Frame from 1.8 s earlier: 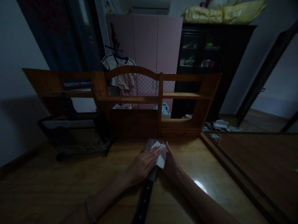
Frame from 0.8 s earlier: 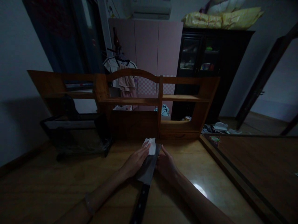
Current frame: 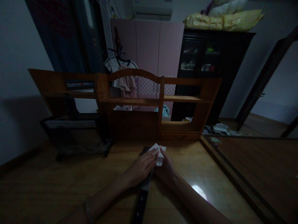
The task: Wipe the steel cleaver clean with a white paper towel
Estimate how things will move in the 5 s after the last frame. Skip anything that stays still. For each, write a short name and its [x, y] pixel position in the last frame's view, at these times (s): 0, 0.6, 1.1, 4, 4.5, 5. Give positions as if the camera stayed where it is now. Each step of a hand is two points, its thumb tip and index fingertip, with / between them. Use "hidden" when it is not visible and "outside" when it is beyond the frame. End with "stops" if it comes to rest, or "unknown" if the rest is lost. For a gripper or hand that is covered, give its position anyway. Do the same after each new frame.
white paper towel: [158, 154] [152, 150] [152, 153] [157, 168] [166, 173] [161, 165]
left hand: [156, 163]/[161, 153] [150, 157]/[155, 148] [149, 159]/[156, 152] [150, 173]/[162, 172] [158, 181]/[171, 180] [154, 177]/[167, 172]

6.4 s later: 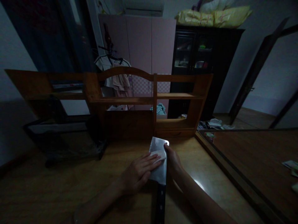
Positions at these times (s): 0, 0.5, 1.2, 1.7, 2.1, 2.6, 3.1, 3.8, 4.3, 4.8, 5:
steel cleaver with black handle: hidden hidden [158, 175] [154, 176] [155, 179] [152, 181] [150, 179] [152, 171] stops
white paper towel: [159, 157] [163, 167] [155, 156] [152, 154] [159, 161] [152, 152] [145, 147] [151, 150] [159, 165] [156, 165] [152, 161]
left hand: [152, 174]/[162, 163] [154, 188]/[169, 176] [147, 167]/[159, 160] [148, 165]/[158, 157] [154, 174]/[165, 166] [147, 162]/[157, 154] [142, 154]/[150, 148] [147, 162]/[156, 153] [152, 175]/[164, 173] [146, 167]/[158, 172] [144, 163]/[156, 167]

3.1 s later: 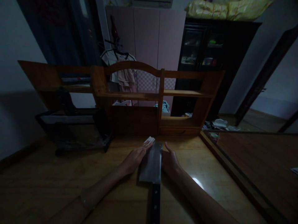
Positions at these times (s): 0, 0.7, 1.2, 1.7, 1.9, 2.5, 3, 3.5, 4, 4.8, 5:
steel cleaver with black handle: [154, 174] [156, 167] [157, 168] [157, 169] [157, 168] stops
white paper towel: [149, 142] [156, 146] [163, 161] [160, 161] [157, 156] [152, 148] [141, 136] [143, 137] [143, 138] [140, 142] [138, 141]
left hand: [147, 149]/[154, 144] [151, 157]/[160, 150] [156, 170]/[168, 169] [151, 162]/[163, 168] [148, 158]/[160, 162] [147, 153]/[156, 147] [142, 145]/[141, 132] [144, 146]/[143, 133] [144, 147]/[143, 134] [132, 137]/[140, 137] [141, 144]/[138, 136]
right hand: [163, 143]/[156, 150] [168, 141]/[161, 144] [169, 140]/[161, 146] [168, 140]/[162, 145] stops

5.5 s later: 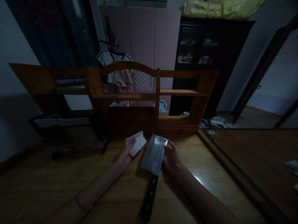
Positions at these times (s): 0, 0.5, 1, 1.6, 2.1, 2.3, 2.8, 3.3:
steel cleaver with black handle: [154, 166] [154, 166] [154, 167] [144, 173] [146, 174] [145, 172] stops
white paper towel: [136, 143] [151, 145] [159, 150] [153, 145] [153, 146] [147, 142] [154, 145] [154, 157]
left hand: [136, 141]/[137, 140] [149, 150]/[153, 145] [155, 162]/[163, 152] [150, 152]/[156, 145] [150, 154]/[157, 146] [145, 148]/[150, 141] [149, 153]/[157, 146] [146, 155]/[155, 154]
right hand: [167, 140]/[161, 143] [165, 140]/[159, 142] [167, 139]/[158, 144] [161, 142]/[150, 150] [161, 142]/[150, 148] [161, 141]/[150, 149] [161, 141]/[150, 147] [162, 142]/[154, 147]

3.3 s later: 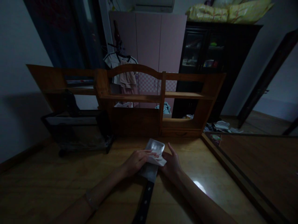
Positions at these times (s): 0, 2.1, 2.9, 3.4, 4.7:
steel cleaver with black handle: [151, 174] [157, 172] [157, 172] [153, 173] [152, 171]
white paper towel: [157, 159] [157, 166] [157, 166] [154, 157] [146, 160]
left hand: [150, 157]/[159, 157] [150, 169]/[162, 162] [151, 168]/[162, 164] [147, 151]/[158, 152] [142, 147]/[148, 155]
right hand: [166, 144]/[157, 149] [170, 144]/[165, 145] [169, 144]/[165, 147] [166, 145]/[160, 146] [163, 147]/[160, 149]

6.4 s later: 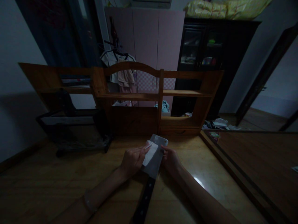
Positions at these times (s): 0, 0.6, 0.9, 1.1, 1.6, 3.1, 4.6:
left hand: [145, 152]/[152, 147] [148, 158]/[152, 154] [146, 158]/[152, 155] [146, 159]/[150, 158] [145, 156]/[152, 152] [145, 155]/[155, 148] [147, 149]/[155, 141]

